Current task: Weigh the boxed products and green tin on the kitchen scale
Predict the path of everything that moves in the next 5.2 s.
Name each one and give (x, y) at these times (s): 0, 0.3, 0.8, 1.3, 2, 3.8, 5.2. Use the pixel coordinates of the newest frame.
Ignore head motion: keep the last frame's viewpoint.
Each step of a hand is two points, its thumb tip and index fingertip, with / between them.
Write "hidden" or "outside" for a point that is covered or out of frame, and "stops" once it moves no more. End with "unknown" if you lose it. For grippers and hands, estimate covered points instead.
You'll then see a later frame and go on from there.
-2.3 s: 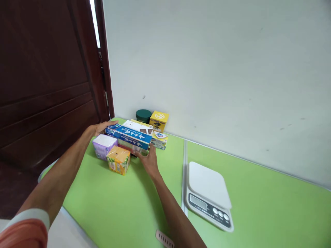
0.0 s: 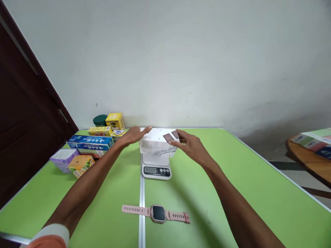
white box with brown squares: (159, 141) (158, 141) (157, 143) (197, 123) stops
orange tissue pack: (81, 165) (81, 165) (81, 165) (81, 165) (81, 165) (81, 165) (92, 175)
left hand: (155, 126)/(144, 138) (151, 126)/(147, 136) (152, 145)/(147, 133) unknown
right hand: (170, 140)/(170, 136) (173, 138)/(171, 132) (175, 141)/(170, 136) (189, 149)/(182, 146) (183, 151)/(178, 146) (177, 147)/(177, 143) (96, 184)/(99, 166)

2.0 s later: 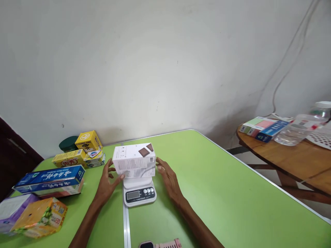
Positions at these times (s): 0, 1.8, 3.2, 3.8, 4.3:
orange tissue pack: (41, 217) (41, 217) (53, 229) (132, 167) (136, 165)
left hand: (121, 172)/(114, 160) (107, 215)/(105, 200) (50, 243)/(52, 235) (134, 180)/(128, 173) (111, 179)/(108, 172)
right hand: (161, 165)/(156, 158) (154, 162)/(154, 157) (59, 242)/(65, 210) (135, 175)/(135, 160) (158, 165)/(157, 162)

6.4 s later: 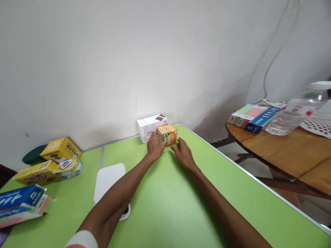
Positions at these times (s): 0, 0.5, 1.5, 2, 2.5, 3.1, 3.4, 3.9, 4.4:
purple tissue pack: outside outside outside (77, 192) (105, 176) (105, 176) (105, 176) (142, 148) (151, 137)
left hand: (168, 142)/(159, 134) (55, 237)/(54, 223) outside (79, 224)/(65, 200) (85, 195)/(83, 177) (77, 189)/(82, 177) (94, 189)/(82, 166) (140, 157)/(134, 145) (151, 143)/(143, 134)
right hand: (170, 145)/(174, 138) (120, 204)/(124, 182) outside (86, 203)/(86, 176) (121, 185)/(124, 165) (129, 182)/(129, 169) (115, 185)/(122, 165) (146, 156)/(148, 144) (154, 152)/(156, 142)

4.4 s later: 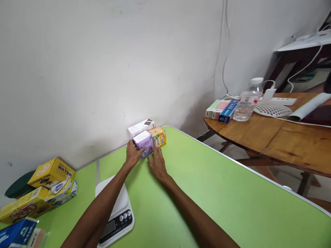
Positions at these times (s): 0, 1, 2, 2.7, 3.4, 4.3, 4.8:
blue toothpaste box: (17, 233) (17, 233) (19, 225) (102, 197) (103, 198) (162, 157) (165, 149)
left hand: (144, 148)/(136, 141) outside outside (63, 224)/(70, 206) (64, 226)/(64, 209) (157, 175)/(143, 166) (161, 171)/(142, 161)
right hand: (148, 156)/(149, 146) outside/(49, 215) (45, 226)/(58, 193) (126, 191)/(126, 178) (132, 185)/(132, 180) (177, 150)/(180, 143) unknown

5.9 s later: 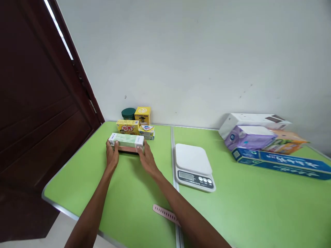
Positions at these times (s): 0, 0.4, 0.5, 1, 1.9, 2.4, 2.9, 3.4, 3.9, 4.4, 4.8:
light green and white box: (126, 141) (134, 140) (148, 139) (195, 156) (196, 156) (292, 161) (285, 151) (285, 155) stops
pink and white box: (127, 149) (127, 149) (127, 149) (127, 149) (127, 149) (127, 149) (127, 149) (127, 149) (129, 146) (133, 147) (175, 144)
left hand: (116, 140)/(112, 138) (123, 142)/(115, 136) (136, 145)/(128, 135) (174, 160)/(167, 151) (176, 163)/(171, 151) (270, 167)/(251, 149) (279, 161)/(258, 144) (215, 181)/(206, 157) (114, 145)/(113, 145) (120, 146)/(119, 146) (159, 152)/(155, 142)
right hand: (139, 146)/(143, 138) (143, 146)/(148, 134) (170, 147)/(175, 135) (225, 166)/(215, 157) (233, 168)/(220, 157) outside outside (292, 181)/(273, 166) (141, 153)/(146, 146) (143, 150)/(145, 142) (200, 152)/(199, 142)

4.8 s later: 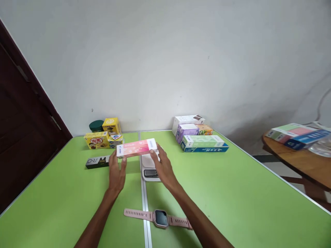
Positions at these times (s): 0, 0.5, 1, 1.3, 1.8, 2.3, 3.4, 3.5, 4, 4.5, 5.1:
pink and white box: (137, 147) (152, 155) (152, 155) (154, 153) (206, 132) (205, 136) stops
slim black box: (98, 162) (98, 162) (98, 162) (98, 162) (98, 162) (98, 162) (106, 156) (118, 150) (155, 155) stops
left hand: (123, 157)/(120, 149) (134, 159)/(130, 153) (132, 159)/(126, 151) (143, 161)/(139, 153) (199, 141)/(188, 134) (195, 146)/(181, 135) (92, 161)/(85, 158) (101, 161)/(93, 154) (141, 162)/(131, 151) (129, 156)/(124, 151) (146, 164)/(139, 152)
right hand: (150, 150)/(153, 142) (178, 156)/(174, 153) (180, 156)/(175, 151) (175, 160)/(173, 149) (232, 132)/(225, 130) (226, 141)/(228, 138) unknown

